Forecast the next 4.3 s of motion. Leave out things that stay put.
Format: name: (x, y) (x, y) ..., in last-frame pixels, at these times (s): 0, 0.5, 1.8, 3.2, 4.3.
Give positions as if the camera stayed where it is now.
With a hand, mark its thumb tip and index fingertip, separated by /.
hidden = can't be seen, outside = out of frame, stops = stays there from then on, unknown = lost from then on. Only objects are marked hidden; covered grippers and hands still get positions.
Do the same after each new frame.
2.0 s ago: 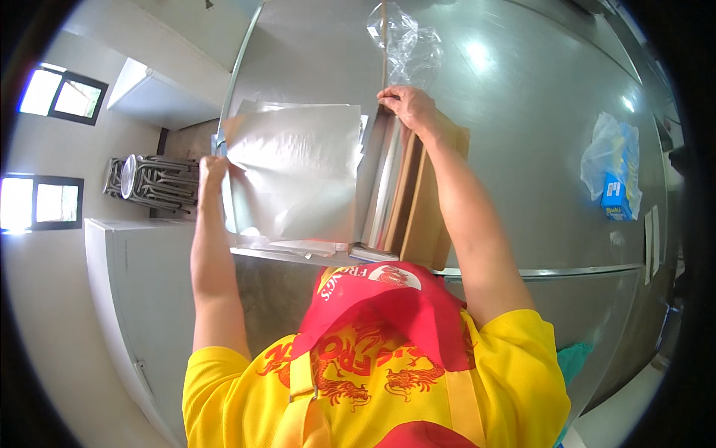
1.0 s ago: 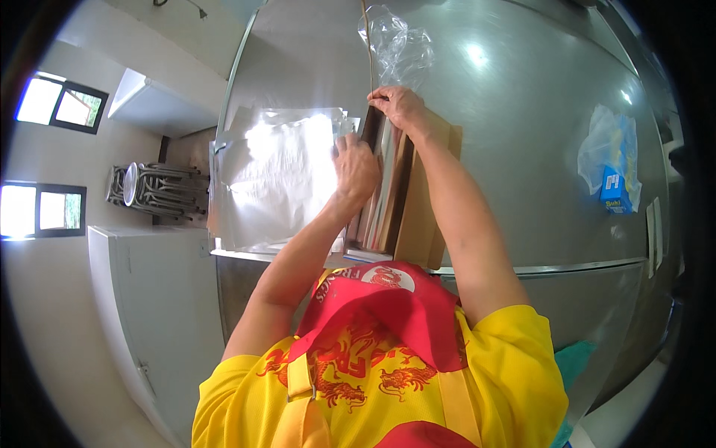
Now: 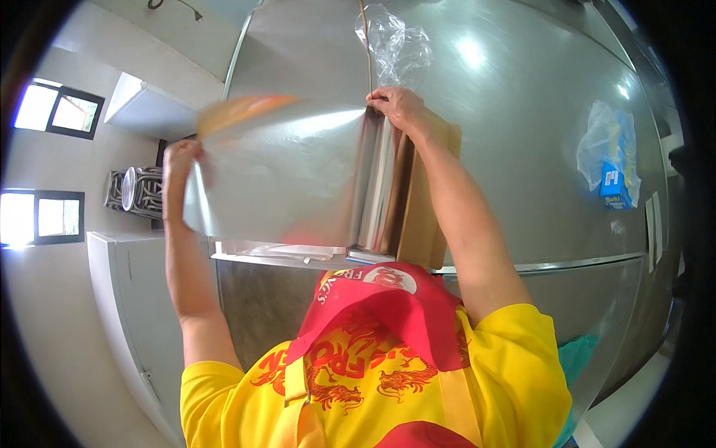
aluminum foil sheet: (277, 172) (284, 188) (278, 188) hidden hidden
aluminum foil sheet: hidden hidden hidden (310, 173) (289, 191)
left hand: (197, 143)/(198, 151) (217, 192)/(210, 196) (374, 172)/(358, 171) (257, 124)/(260, 129) (226, 194)/(225, 196)

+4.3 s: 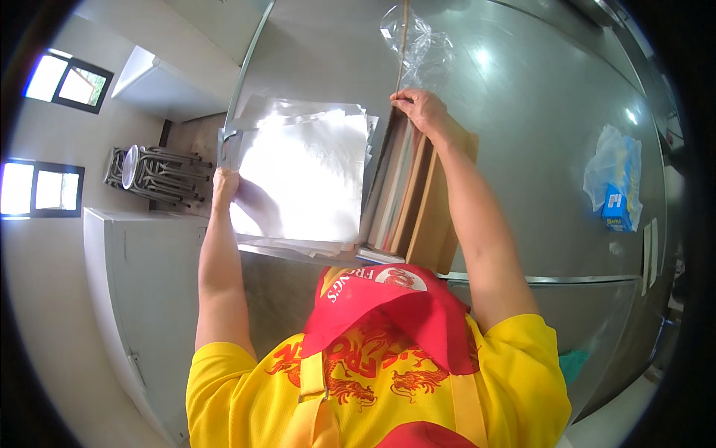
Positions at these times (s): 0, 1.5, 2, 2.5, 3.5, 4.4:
aluminum foil sheet: hidden (303, 146) (289, 168) (294, 180) hidden hidden
aluminum foil sheet: hidden hidden hidden hidden (302, 149) (297, 182)
left hand: (235, 175)/(234, 176) (221, 83)/(228, 93) (219, 155)/(219, 160) (256, 166)/(249, 160) (230, 90)/(236, 95) (231, 177)/(230, 179)

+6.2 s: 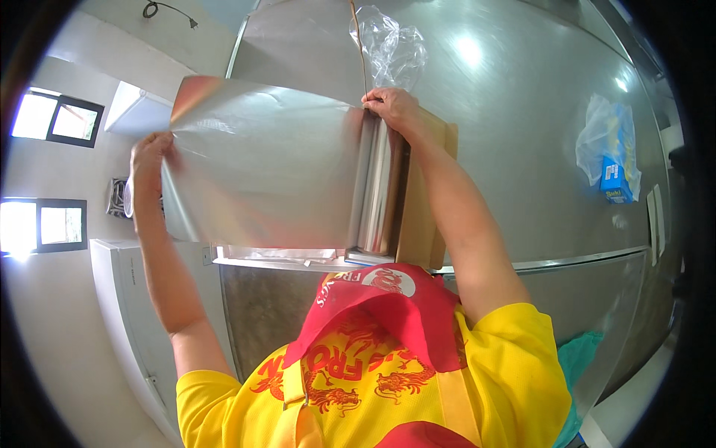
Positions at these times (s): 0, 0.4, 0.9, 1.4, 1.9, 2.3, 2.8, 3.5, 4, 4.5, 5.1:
aluminum foil sheet: (263, 166) (287, 192) (270, 187) (270, 187) hidden hidden hidden hidden hidden hidden hidden
aluminum foil sheet: hidden hidden hidden (361, 176) (273, 159) (281, 184) (266, 189) hidden hidden hidden hidden
aluminum foil sheet: hidden hidden hidden hidden hidden hidden hidden (318, 170) (263, 161) (285, 186) (274, 185)
left hand: (169, 136)/(175, 141) (219, 196)/(219, 197) (331, 177)/(327, 164) (342, 149)/(339, 146) (189, 118)/(195, 122) (220, 188)/(222, 190) (300, 178)/(294, 166) (282, 137)/(282, 136) (176, 134)/(180, 141) (223, 192)/(217, 197) (366, 165)/(356, 159)

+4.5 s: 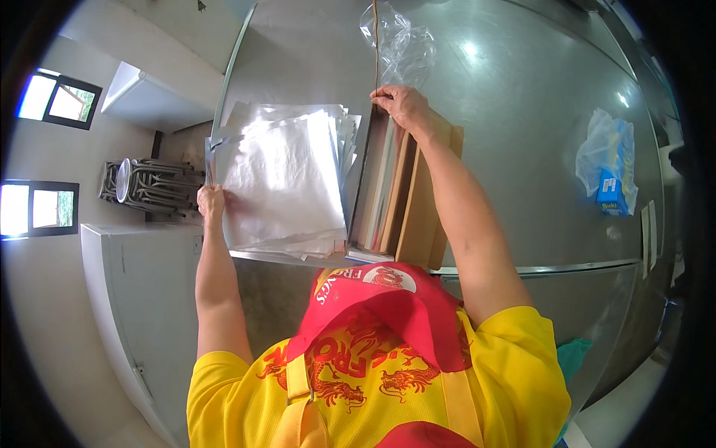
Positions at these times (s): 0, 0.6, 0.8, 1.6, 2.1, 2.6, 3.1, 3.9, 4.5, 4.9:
aluminum foil sheet: hidden hidden (360, 174) (276, 174) (279, 183) (279, 183) hidden hidden hidden hidden
aluminum foil sheet: hidden hidden hidden hidden hidden (366, 179) (275, 155) (282, 183) (278, 183) hidden
left hand: (219, 184)/(212, 188) (369, 165)/(360, 159) (335, 149)/(331, 147) (209, 165)/(210, 172) (286, 172)/(282, 163) (354, 155)/(348, 155) (189, 114)/(196, 114) (221, 185)/(217, 186) (371, 164)/(361, 161) (269, 131)/(273, 131)

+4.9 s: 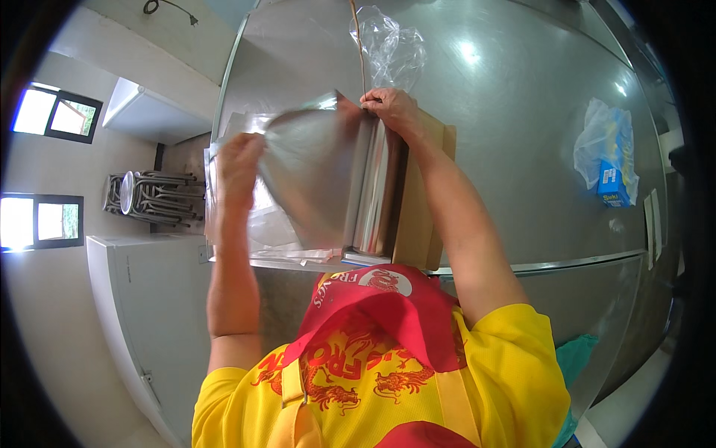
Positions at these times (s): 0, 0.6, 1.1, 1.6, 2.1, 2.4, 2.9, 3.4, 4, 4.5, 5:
aluminum foil sheet: (311, 170) (265, 174) (284, 184) (273, 192) (273, 192) hidden hidden hidden hidden hidden hidden
aluminum foil sheet: hidden hidden hidden hidden (362, 183) (297, 167) (266, 167) (267, 167) (282, 198) (282, 198) hidden
left hand: (263, 140)/(268, 140) (172, 137)/(178, 137) (214, 186)/(215, 189) (296, 184)/(293, 171) (346, 159)/(342, 155) (243, 134)/(247, 135) (187, 114)/(193, 118) (184, 143)/(188, 147) (243, 184)/(235, 181) (364, 162)/(355, 160) (205, 114)/(211, 116)

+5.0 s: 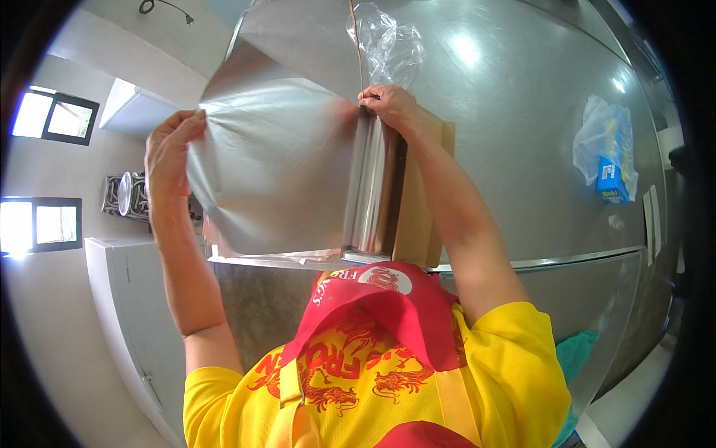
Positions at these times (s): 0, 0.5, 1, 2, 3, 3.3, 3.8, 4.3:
aluminum foil sheet: (276, 157) (275, 177) (279, 191) hidden hidden hidden hidden hidden
aluminum foil sheet: hidden hidden hidden (268, 160) (274, 190) (271, 197) (271, 197) hidden
aluminum foil sheet: hidden hidden hidden hidden hidden hidden (362, 178) (256, 159)
left hand: (202, 113)/(208, 115) (202, 167)/(203, 171) (259, 177)/(249, 169) (191, 111)/(198, 112) (214, 191)/(214, 196) (242, 181)/(235, 175) (347, 152)/(342, 152) (167, 105)/(175, 109)

